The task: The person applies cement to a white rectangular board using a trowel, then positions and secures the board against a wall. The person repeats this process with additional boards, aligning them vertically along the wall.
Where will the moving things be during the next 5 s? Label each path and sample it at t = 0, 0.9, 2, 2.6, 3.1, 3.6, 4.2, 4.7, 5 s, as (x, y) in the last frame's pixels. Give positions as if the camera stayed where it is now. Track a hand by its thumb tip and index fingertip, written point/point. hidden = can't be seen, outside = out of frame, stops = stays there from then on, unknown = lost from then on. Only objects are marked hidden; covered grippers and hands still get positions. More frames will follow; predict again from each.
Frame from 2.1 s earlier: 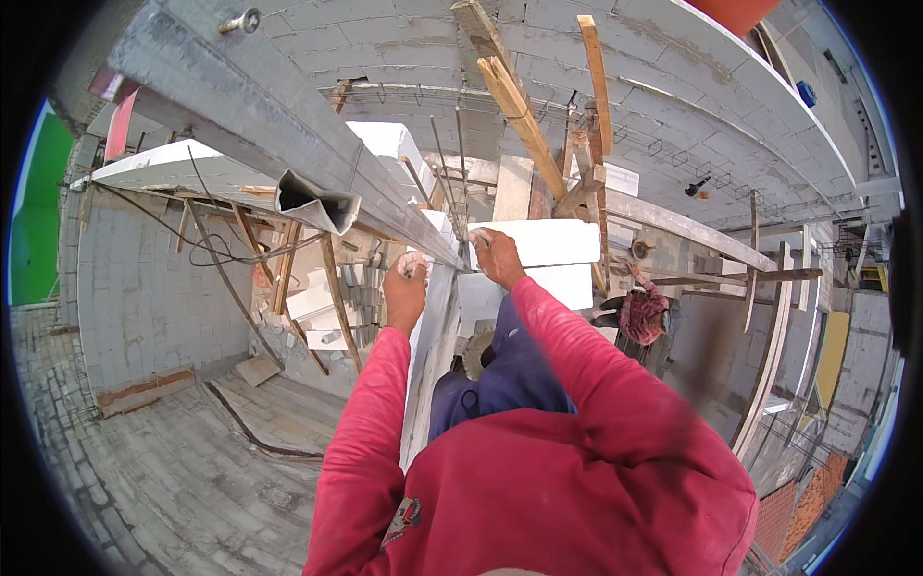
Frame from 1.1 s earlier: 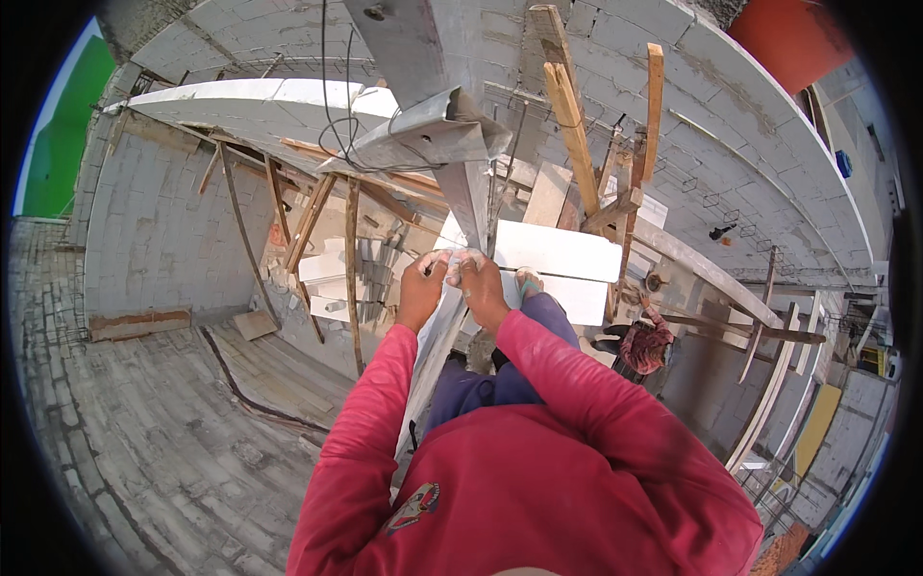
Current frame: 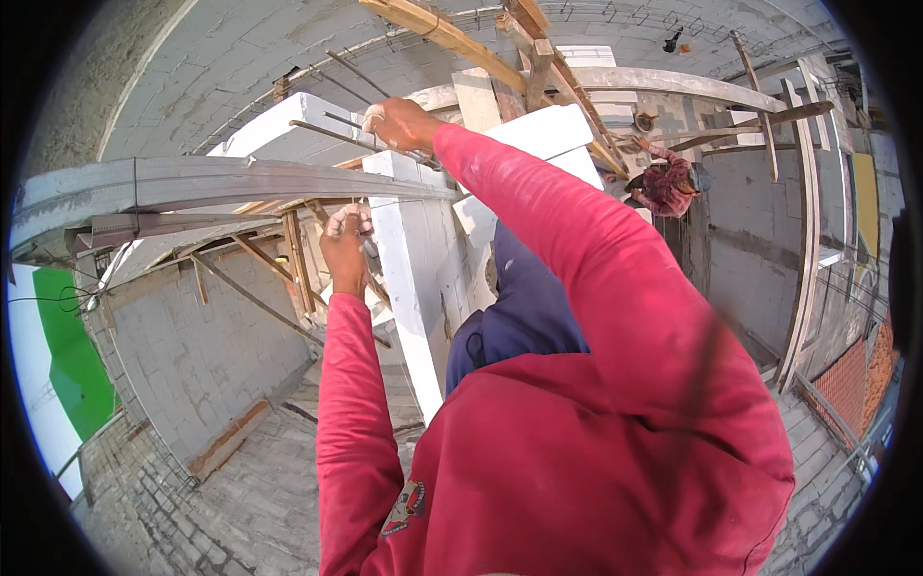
left hand: (353, 211)/(357, 208) (342, 214)/(343, 208) (370, 191)/(374, 185) (397, 284)/(394, 272) (408, 330)/(402, 318) (414, 345)/(410, 334) (433, 377)/(412, 377) (503, 495)/(500, 497) (543, 488)/(544, 485)
right hand: (371, 125)/(367, 129) (382, 135)/(373, 137) (425, 126)/(427, 132) (390, 194)/(396, 198) (374, 173)/(383, 165) (398, 158)/(397, 167) (397, 153)/(402, 150) (395, 261)/(389, 226) (379, 333)/(367, 318)

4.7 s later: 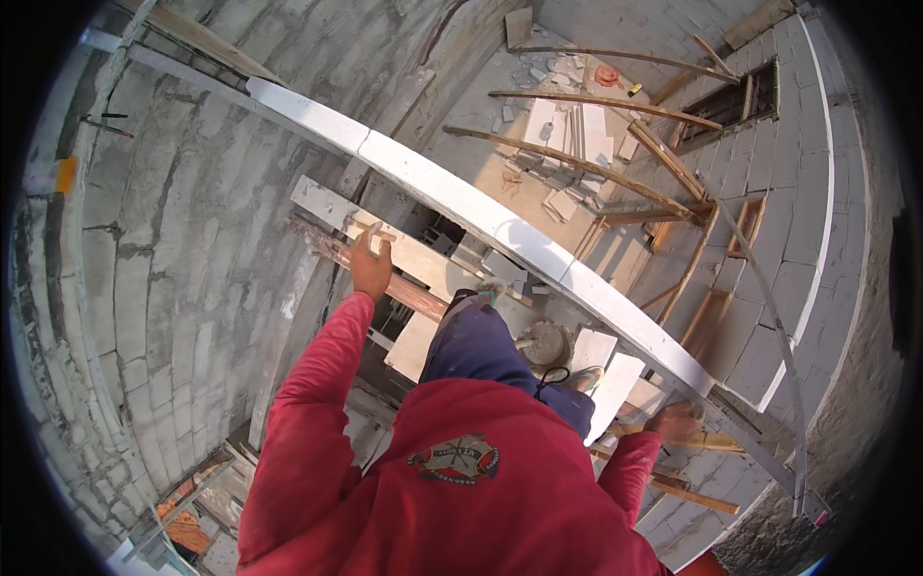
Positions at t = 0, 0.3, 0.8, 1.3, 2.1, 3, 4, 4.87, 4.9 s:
left hand: (386, 238)/(379, 224) (337, 260)/(334, 256) (359, 363)/(360, 361) (283, 291)/(285, 287) (265, 121)/(265, 121) (266, 123)/(263, 126) (248, 112)/(248, 108) (256, 128)/(264, 131) (256, 128)/(263, 132)
right hand: (692, 399)/(701, 408) (679, 344)/(689, 340) (579, 267)/(581, 278) (471, 213)/(471, 214) (370, 150)/(373, 149) (307, 128)/(316, 125) (299, 123)/(307, 118) (252, 132)/(252, 129) (249, 136)/(248, 132)

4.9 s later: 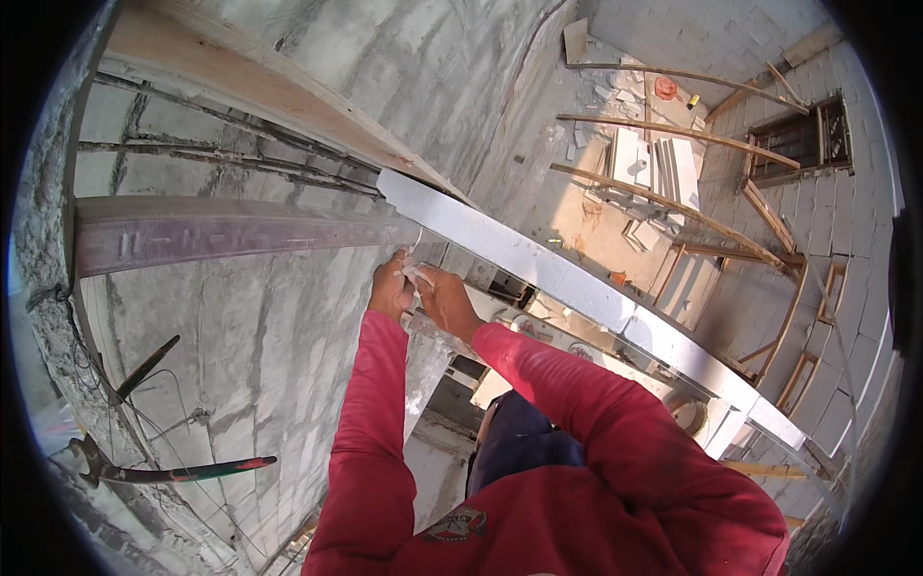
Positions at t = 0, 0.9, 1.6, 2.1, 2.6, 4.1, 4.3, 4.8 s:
thin white string line: (417, 240) hidden hidden hidden (460, 294) (427, 205) (420, 211) (424, 241)
left hand: (400, 246)/(410, 248) (344, 191)/(347, 189) (332, 240)/(339, 238) (372, 241)/(383, 237) (331, 218)/(336, 218) (342, 194)/(352, 179) (361, 211)/(371, 199) (346, 191)/(349, 176)
right hand: (419, 281)/(412, 271) (444, 231)/(447, 223) (436, 248)/(435, 224) (398, 301)/(412, 262) (414, 265)/(417, 238) (397, 148)/(393, 162) (401, 161)/(390, 165) (375, 176)/(360, 162)

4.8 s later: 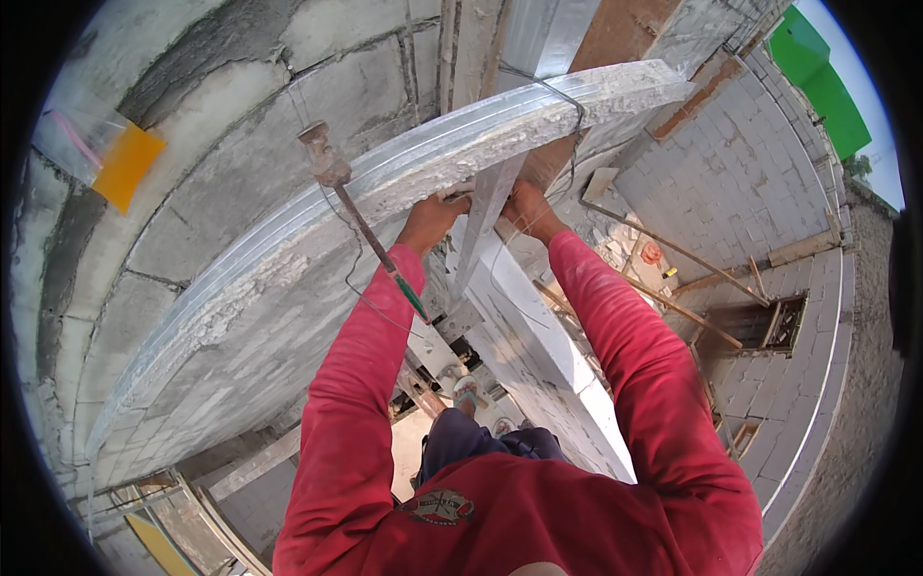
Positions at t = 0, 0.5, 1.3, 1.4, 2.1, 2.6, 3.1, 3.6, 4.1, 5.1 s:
thin white string line: (493, 266) (509, 290) hidden hidden hidden hidden hidden hidden hidden (685, 543)
left hand: (462, 203)/(465, 195) (457, 207)/(459, 207) (462, 240)/(464, 232) (451, 239)/(457, 235) (461, 213)/(441, 200) (457, 192)/(425, 180) (598, 439)/(610, 423) (635, 486)/(644, 484) (630, 501)/(629, 496) (610, 520)/(604, 516)
right hand: (492, 206)/(486, 191) (492, 199)/(487, 196) (459, 242)/(485, 207) (457, 236)/(485, 203) (449, 225)/(477, 191) (604, 395)/(626, 371) (635, 513)/(644, 505) (556, 532)/(555, 528) (500, 529)/(486, 530) (552, 538)/(548, 538)

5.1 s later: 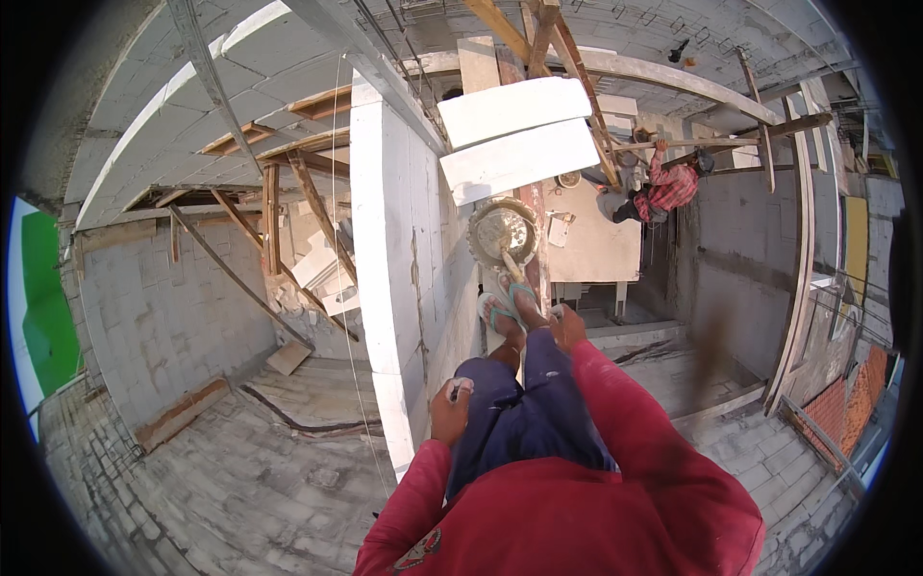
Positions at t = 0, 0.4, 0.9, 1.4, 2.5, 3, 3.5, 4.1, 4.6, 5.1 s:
pointed steel trowel with wooden handle: (509, 259) (506, 255) (512, 260) (519, 253) (346, 112) (383, 124) (374, 109) (392, 130) (470, 226) (524, 247)
left hand: (465, 382)/(468, 383) (478, 400)/(472, 397) (494, 396)/(483, 389) (494, 394)/(483, 387) (491, 397)/(483, 392) (494, 397)/(489, 394) (494, 395)/(490, 392) (491, 405)/(488, 403) (483, 402)/(479, 400) (491, 397)/(479, 388)
right hand: (548, 316)/(552, 311) (514, 277)/(525, 266) (512, 286)/(525, 274) (525, 284)/(533, 273) (365, 140)/(370, 147) (395, 124)/(385, 139) (402, 135)/(413, 119) (423, 141)/(410, 163) (487, 244)/(488, 244) (530, 267)/(542, 258)

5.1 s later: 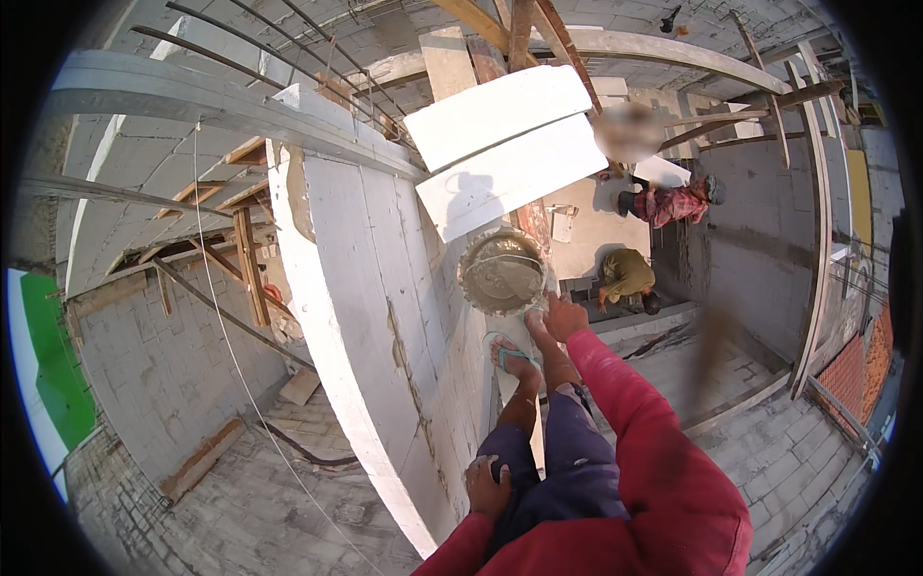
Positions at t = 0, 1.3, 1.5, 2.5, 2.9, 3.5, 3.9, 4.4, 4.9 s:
pointed steel trowel with wooden handle: (529, 294) (494, 303) (395, 306) (415, 269) (360, 213) (405, 219) (334, 201) (356, 166) (525, 281)
left hand: (506, 468)/(493, 458) (508, 465)/(493, 452) (515, 463)/(499, 452) (526, 466)/(513, 457) (526, 467)/(512, 458) (530, 462)/(515, 455) (532, 460)/(517, 454) (533, 458)/(517, 450) (523, 473)/(507, 466)
right hand: (539, 313)/(552, 299) (515, 346)/(527, 324) (426, 367)/(436, 346) (460, 303)/(471, 273) (403, 245)/(399, 220) (465, 278)/(447, 245) (415, 164)/(350, 171) (399, 212)/(385, 177) (536, 294)/(547, 283)

